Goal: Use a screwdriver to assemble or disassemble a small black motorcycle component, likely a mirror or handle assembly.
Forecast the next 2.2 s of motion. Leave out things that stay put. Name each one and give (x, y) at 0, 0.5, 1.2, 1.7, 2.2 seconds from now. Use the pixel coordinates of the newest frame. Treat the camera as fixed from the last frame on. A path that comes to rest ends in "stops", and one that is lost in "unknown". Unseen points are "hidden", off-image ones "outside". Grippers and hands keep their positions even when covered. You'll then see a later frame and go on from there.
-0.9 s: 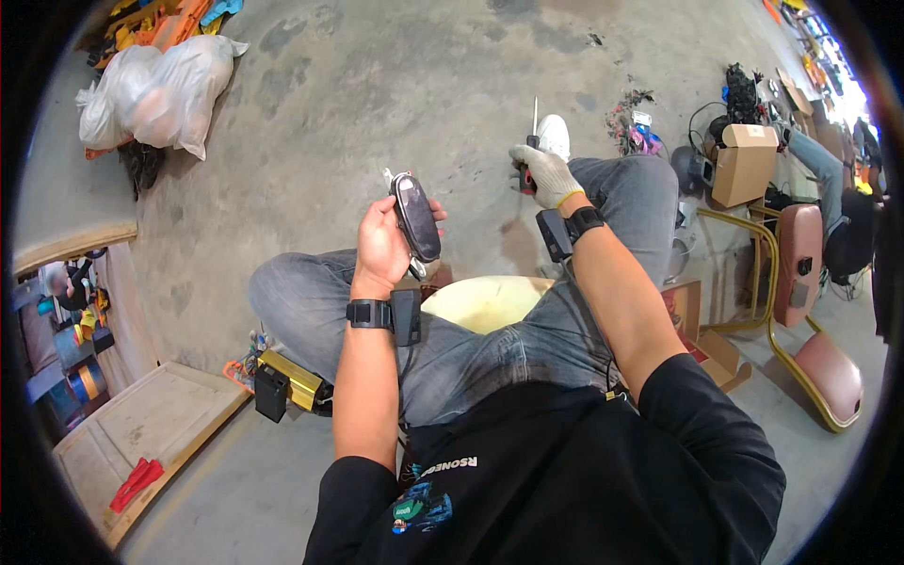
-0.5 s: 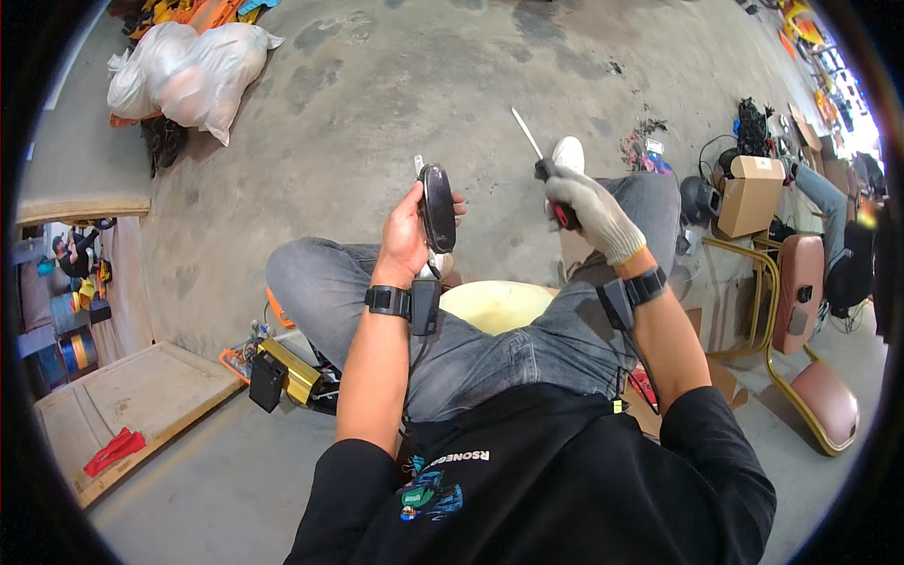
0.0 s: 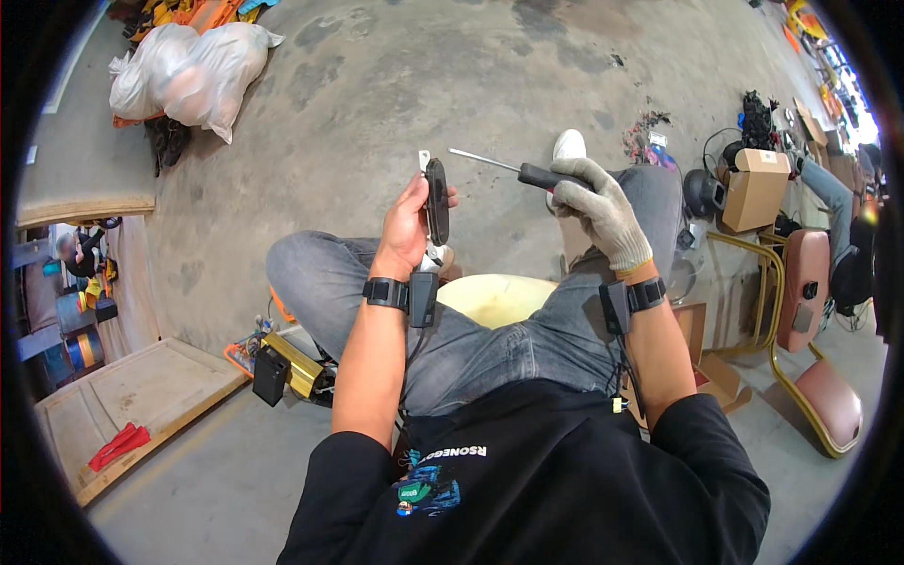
screwdriver with black and red handle: (525, 172) (515, 182) stops

